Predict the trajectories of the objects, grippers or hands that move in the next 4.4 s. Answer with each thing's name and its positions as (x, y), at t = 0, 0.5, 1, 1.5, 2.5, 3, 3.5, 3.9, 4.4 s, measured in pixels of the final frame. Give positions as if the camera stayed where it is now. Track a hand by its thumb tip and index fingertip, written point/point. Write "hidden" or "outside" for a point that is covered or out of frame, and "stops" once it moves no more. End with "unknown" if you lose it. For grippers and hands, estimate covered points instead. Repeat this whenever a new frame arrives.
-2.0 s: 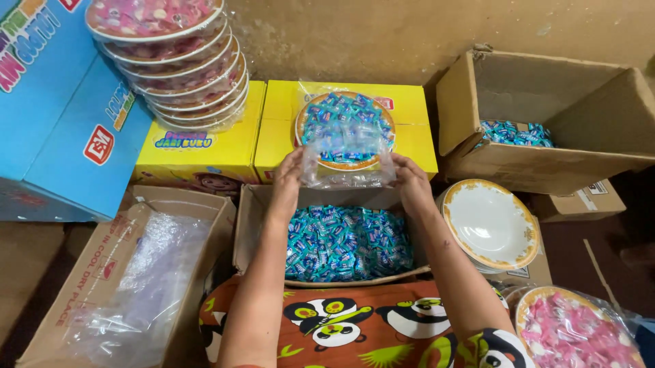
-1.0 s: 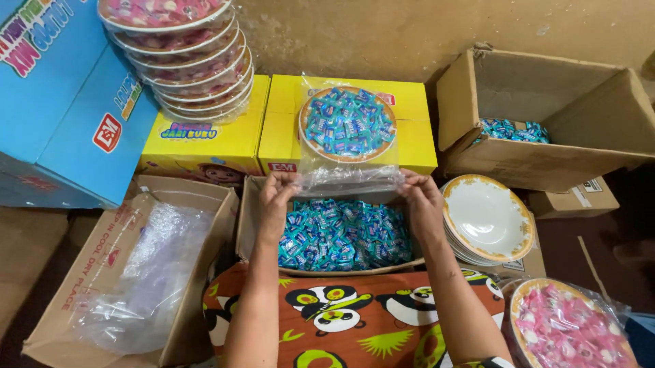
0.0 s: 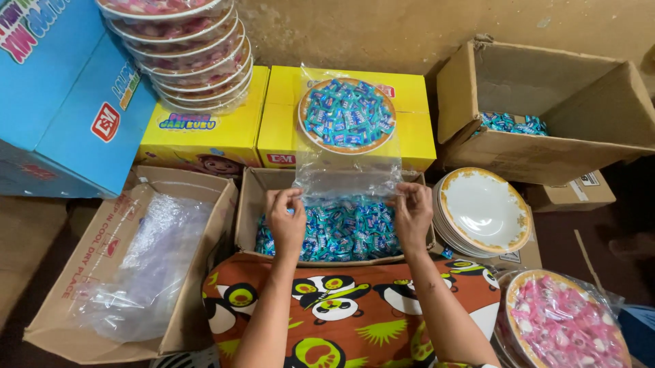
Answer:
gold-rimmed plate of blue candies: (347, 116) (347, 116) (347, 116) (347, 116) (345, 122) (347, 161) (330, 166) (283, 135) outside
clear plastic bag: (348, 146) (348, 147) (347, 151) (346, 155) (346, 123) (347, 161) (330, 167) (280, 135) outside
left hand: (297, 198)/(301, 190) (285, 204)/(286, 200) (289, 212)/(285, 204) (294, 219)/(295, 212) (344, 150)/(308, 144) (340, 193)/(302, 176) (267, 174)/(284, 163) (232, 146)/(223, 132) outside
right hand: (400, 193)/(399, 189) (409, 196)/(403, 199) (408, 202)/(409, 199) (402, 222)/(401, 215) (374, 147)/(383, 147) (388, 165)/(377, 158) (377, 174)/(366, 163) (332, 153)/(326, 135) outside

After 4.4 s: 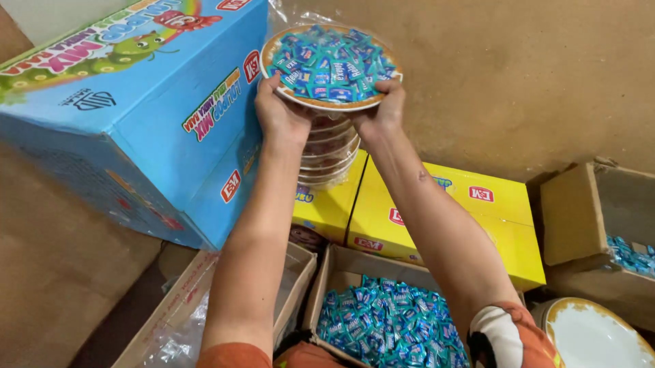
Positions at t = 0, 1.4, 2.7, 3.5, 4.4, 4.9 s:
gold-rimmed plate of blue candies: (331, 66) (312, 76) hidden (311, 92) stops
clear plastic bag: (331, 64) (312, 74) hidden (311, 93) stops
white plate with gold rim: (599, 337) (599, 337) (571, 336) (476, 228) (430, 205) (440, 212)
left hand: (278, 69)/(287, 65) (277, 108)/(256, 89) (531, 321)/(532, 306) (432, 236)/(435, 215) (391, 213)/(381, 190) (235, 284)/(227, 272)
right hand: (373, 82)/(368, 73) (366, 93)/(378, 74) outside (513, 251)/(536, 234) (461, 216)/(474, 196) (270, 282)/(265, 271)

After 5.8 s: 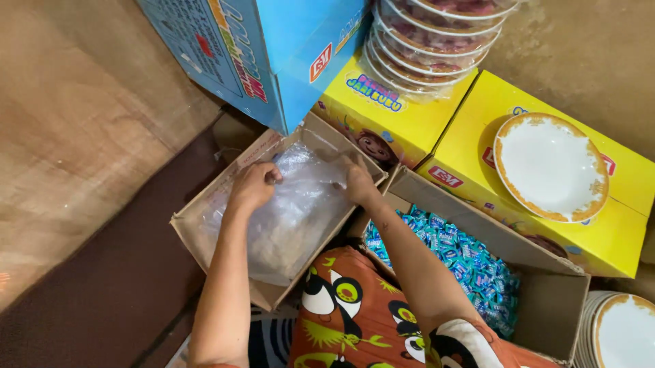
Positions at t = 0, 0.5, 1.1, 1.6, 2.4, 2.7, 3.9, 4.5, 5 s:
clear plastic bag: (299, 194) (426, 157) outside (609, 149) (576, 194) (569, 190) (566, 189) (575, 182) (601, 168)
left hand: (268, 181)/(279, 180) (377, 129)/(393, 133) (573, 99)/(607, 103) (553, 231)/(567, 186) (513, 209)/(514, 207) (490, 199)/(502, 196) (496, 212)/(506, 181) (479, 190)/(497, 189) (513, 158)/(548, 144)
right hand: (329, 185)/(337, 155) (465, 166)/(469, 156) outside (561, 207)/(564, 206) (572, 235)/(574, 230) (581, 252)/(586, 247) (574, 262)/(603, 246) (618, 259)/(603, 236) (590, 228)/(591, 222)

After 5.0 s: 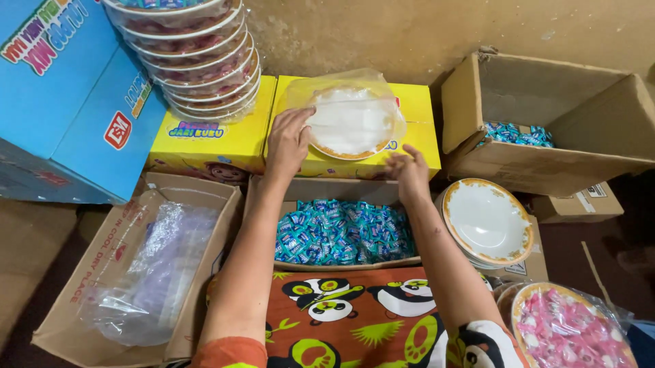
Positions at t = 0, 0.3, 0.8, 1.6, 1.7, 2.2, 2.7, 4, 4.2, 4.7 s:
white plate with gold rim: (350, 123) (354, 131) (399, 223) (377, 157) (371, 148) (357, 142) (343, 128) (359, 125) stops
clear plastic bag: (350, 110) (339, 105) (341, 114) (354, 116) (357, 121) (355, 131) (345, 130) (357, 141) (355, 144) (355, 138)
left hand: (304, 131)/(314, 111) (304, 141)/(306, 104) (308, 144)/(314, 117) (333, 175)/(347, 167) (334, 176)/(346, 166) (320, 175)/(328, 157) (305, 176)/(311, 154) (311, 169)/(311, 165) (305, 156)/(308, 148) (310, 143)/(312, 135)
right hand: (400, 152)/(404, 147) (374, 150)/(385, 147) (445, 205)/(448, 182) (407, 173)/(433, 164) (400, 169)/(416, 166) (363, 194)/(358, 178) (336, 167)/(342, 174) (387, 176)/(400, 158) (399, 161)/(401, 157) (395, 141)/(393, 143)

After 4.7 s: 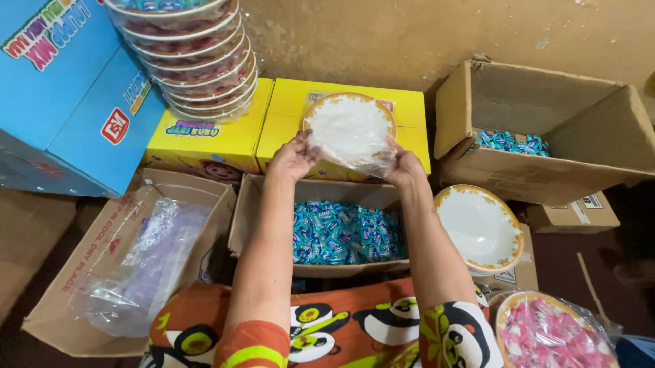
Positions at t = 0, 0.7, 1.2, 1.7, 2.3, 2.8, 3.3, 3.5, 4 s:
blue wrapped candy: hidden hidden hidden hidden hidden (320, 221) (344, 144) (335, 122) (335, 122)
blue wrapped candy: hidden hidden hidden hidden hidden (369, 217) (369, 139) (343, 121) (343, 121)
left hand: (307, 140)/(309, 132) (321, 117)/(318, 98) (324, 139)/(331, 129) (301, 269)/(287, 236) (325, 230)/(323, 218) (314, 214)/(315, 203) (338, 142)/(333, 116) (320, 164)/(324, 156) (314, 256)/(322, 246)
right hand: (389, 140)/(387, 142) (376, 152)/(363, 133) (385, 151)/(374, 143) (376, 266)/(380, 239) (356, 223)/(359, 209) (367, 207)/(369, 200) (373, 140)/(383, 124) (383, 162)/(375, 163) (361, 262)/(354, 253)

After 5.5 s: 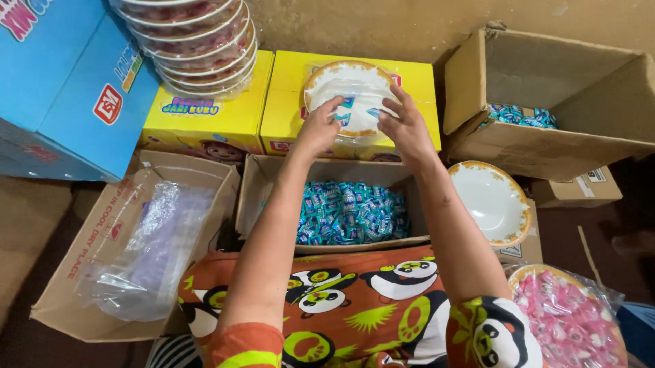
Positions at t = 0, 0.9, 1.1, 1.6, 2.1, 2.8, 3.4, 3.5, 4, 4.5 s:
blue wrapped candy: hidden hidden hidden (318, 194) (338, 105) (334, 111) (334, 111) (334, 111) (334, 111) hidden
left hand: (338, 124)/(341, 96) (329, 237)/(329, 232) (325, 221)/(328, 219) (310, 185)/(315, 180) (342, 111)/(335, 95) (323, 250)/(325, 241) (310, 197)/(316, 190) (305, 196)/(311, 191) (308, 230)/(318, 220) (338, 114)/(333, 90)
right hand: (380, 118)/(395, 85) (365, 233)/(363, 230) (366, 232)/(365, 226) (383, 177)/(359, 189) (374, 125)/(375, 113) (366, 243)/(356, 240) (375, 176)/(356, 185) (377, 175)/(356, 183) (380, 175)/(359, 182) (379, 109)/(390, 87)

